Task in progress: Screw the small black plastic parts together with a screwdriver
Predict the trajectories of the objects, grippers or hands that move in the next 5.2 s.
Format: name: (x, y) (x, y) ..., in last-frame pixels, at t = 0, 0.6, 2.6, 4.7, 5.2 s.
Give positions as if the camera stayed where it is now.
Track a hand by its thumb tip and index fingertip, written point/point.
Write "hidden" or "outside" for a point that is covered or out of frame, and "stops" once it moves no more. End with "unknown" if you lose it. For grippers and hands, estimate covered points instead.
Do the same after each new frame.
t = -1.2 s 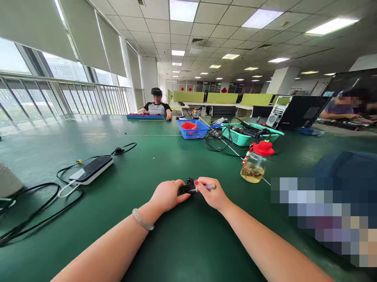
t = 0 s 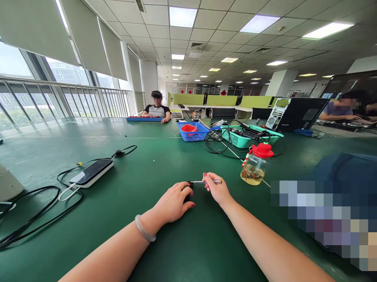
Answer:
black plastic housing: (187, 195) (187, 195) (61, 227) (60, 228) (65, 225)
left hand: (193, 204)/(193, 198) (191, 200)/(193, 190) (63, 214)/(66, 207) unknown
right hand: (203, 172)/(204, 183) (215, 167)/(213, 179) stops

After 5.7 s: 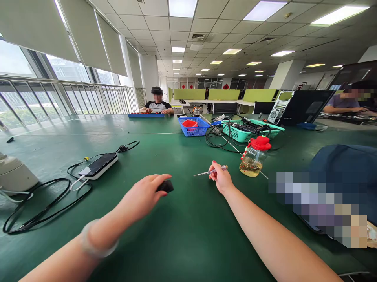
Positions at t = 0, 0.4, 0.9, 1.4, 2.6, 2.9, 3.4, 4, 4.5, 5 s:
slim silver screwdriver: (211, 172) (206, 169) (203, 188) (198, 207) (207, 176) (207, 172) (209, 170) (205, 173) (203, 176) (200, 177)
black plastic housing: (167, 186) (191, 182) (187, 182) stops
left hand: (164, 190)/(169, 176) (190, 186)/(195, 171) (190, 187)/(191, 178) (187, 186)/(191, 179) (188, 187)/(190, 177) (188, 187)/(190, 172) (188, 188)/(191, 174) (189, 188)/(192, 177) stops
right hand: (212, 160)/(211, 170) (203, 166)/(203, 171) (196, 183)/(198, 193) (185, 201)/(194, 202) (205, 166)/(203, 178) (206, 163)/(204, 174) (209, 164)/(207, 169) (204, 168)/(206, 170) (200, 174)/(202, 178) (197, 176)/(197, 179)

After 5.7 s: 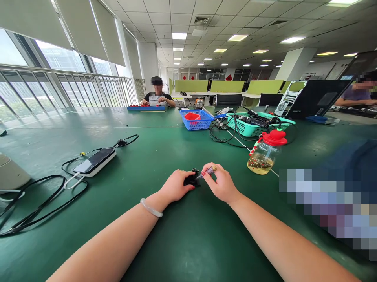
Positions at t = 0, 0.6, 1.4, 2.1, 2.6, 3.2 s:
slim silver screwdriver: (206, 172) (213, 169) (213, 164) (211, 166) (217, 168) (219, 168)
black plastic housing: (191, 180) (191, 180) (192, 181) (192, 180) (192, 184) (195, 188)
left hand: (193, 187)/(195, 174) (193, 186)/(196, 172) (182, 172)/(185, 165) (197, 185)/(195, 167) (197, 188)/(199, 179) (199, 195)/(203, 187)
right hand: (204, 172)/(203, 174) (215, 163)/(214, 167) (215, 161)/(214, 163) (211, 163)/(210, 167) (217, 161)/(217, 166) (221, 160)/(221, 163)

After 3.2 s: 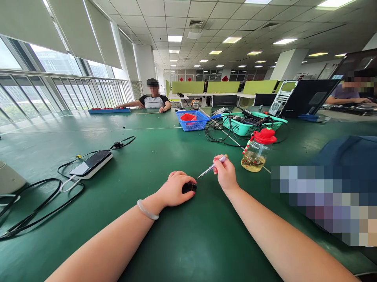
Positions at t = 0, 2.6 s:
black plastic housing: (189, 187) (72, 214)
left hand: (194, 194)/(197, 186) (59, 214)/(69, 205)

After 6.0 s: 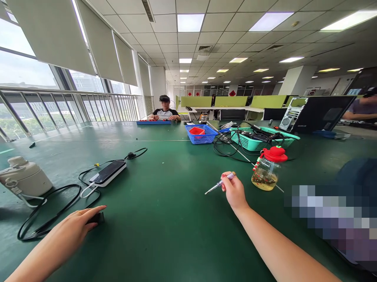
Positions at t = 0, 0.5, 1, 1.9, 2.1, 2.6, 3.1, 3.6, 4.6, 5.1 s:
slim silver screwdriver: (220, 183) (215, 189) (210, 189) (207, 193) (207, 191) (206, 190) (208, 191) (204, 197) (206, 191) (205, 195)
black plastic housing: (97, 218) (196, 191) (190, 191) stops
left hand: (97, 217)/(106, 208) (194, 192)/(204, 183) (192, 197)/(195, 180) (193, 197)/(194, 186) stops
right hand: (221, 175)/(222, 178) (215, 180)/(215, 186) (209, 188)/(208, 191) (207, 194)/(204, 196) (209, 193)/(205, 195) (207, 190)/(204, 191) (210, 192)/(207, 193) (205, 197)/(200, 198) (205, 189)/(205, 191) (205, 196)/(200, 195)

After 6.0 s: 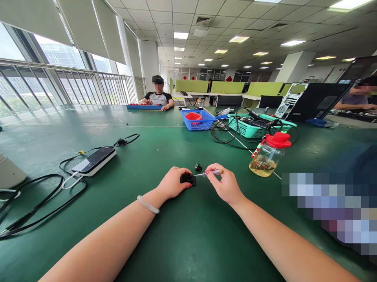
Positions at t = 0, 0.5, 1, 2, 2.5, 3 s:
slim silver screwdriver: (209, 173) (209, 176) (203, 184) (216, 165) (211, 168) (209, 169)
black plastic housing: (188, 179) (189, 179) (189, 180) (189, 179) (188, 178) (181, 174)
left hand: (190, 185)/(192, 175) (191, 186)/(191, 174) (192, 186)/(191, 174) (181, 170)/(186, 166) (192, 178)/(193, 173) (184, 176)/(184, 167)
right hand: (208, 170)/(207, 175) (208, 172)/(208, 179) (200, 184)/(199, 188) (216, 164)/(214, 167) (210, 167)/(209, 170) (207, 169)/(205, 172)

